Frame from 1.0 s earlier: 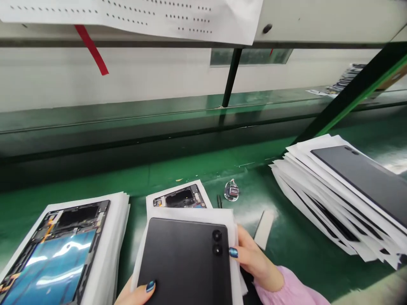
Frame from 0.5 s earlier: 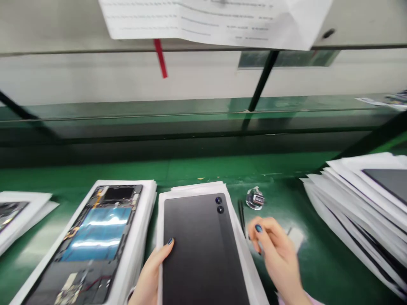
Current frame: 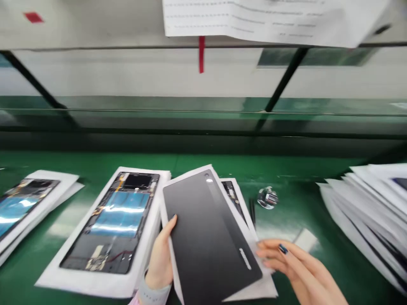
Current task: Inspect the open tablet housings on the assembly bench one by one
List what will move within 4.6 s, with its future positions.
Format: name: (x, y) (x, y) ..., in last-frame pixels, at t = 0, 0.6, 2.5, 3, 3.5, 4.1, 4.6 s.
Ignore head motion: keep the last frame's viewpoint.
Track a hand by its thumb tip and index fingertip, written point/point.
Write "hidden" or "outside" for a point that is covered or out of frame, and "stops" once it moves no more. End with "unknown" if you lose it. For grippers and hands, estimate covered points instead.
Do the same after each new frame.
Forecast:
left hand: (178, 220)/(190, 214) (173, 226)/(175, 218) unknown

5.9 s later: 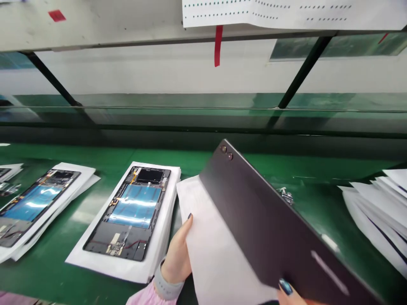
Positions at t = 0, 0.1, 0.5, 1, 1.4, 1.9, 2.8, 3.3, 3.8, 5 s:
dark gray tablet housing: (233, 231) (235, 231) (216, 232) (217, 228) (217, 232) (217, 231) (229, 234) (232, 237) (236, 242) (237, 239)
white foam sheet: (216, 250) (205, 252) (188, 266) (180, 257) (179, 256) (180, 251) (190, 242) (192, 243) (193, 246) (197, 239)
left hand: (195, 217)/(209, 215) (192, 216)/(210, 211) (197, 225)/(198, 226) (189, 222)/(194, 213) (184, 216)/(202, 209) (190, 213)/(203, 213) (197, 215)/(211, 217) (198, 215)/(210, 209) (198, 219)/(212, 216) (201, 218)/(216, 213)

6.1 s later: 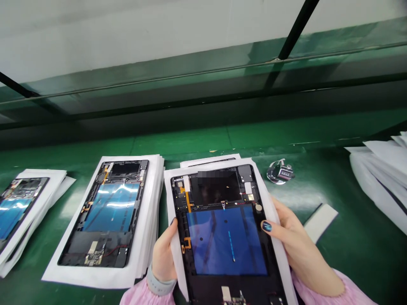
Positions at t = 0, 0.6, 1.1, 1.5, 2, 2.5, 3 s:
dark gray tablet housing: (226, 239) (228, 244) (228, 243) (223, 236) (219, 234) (226, 227) (225, 217)
white foam sheet: (176, 246) (177, 250) (177, 248) (177, 240) (176, 242) (184, 234) (189, 229)
left hand: (184, 219)/(198, 217) (182, 224)/(199, 217) (186, 220)/(199, 229) (189, 219)/(207, 217) (184, 224)/(196, 217) (186, 191)/(181, 170) (184, 186)/(183, 172)
right hand: (259, 219)/(246, 195) (267, 229)/(254, 201) (266, 224)/(257, 191) (258, 214)/(252, 184) (258, 211)/(250, 182) (254, 199)/(252, 172) (249, 190)/(250, 166)

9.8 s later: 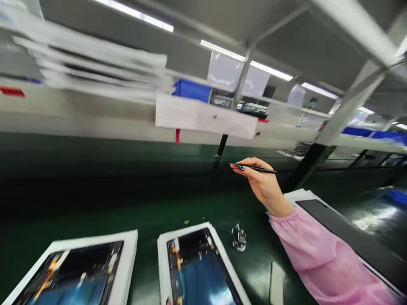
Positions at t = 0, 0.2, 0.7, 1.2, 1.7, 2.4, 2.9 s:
black tweezers: (254, 168) (219, 250) (200, 270) (201, 271) (201, 273) (200, 271) (200, 270)
right hand: (236, 170)/(238, 168) (204, 262)/(206, 257) (185, 287)/(184, 280) stops

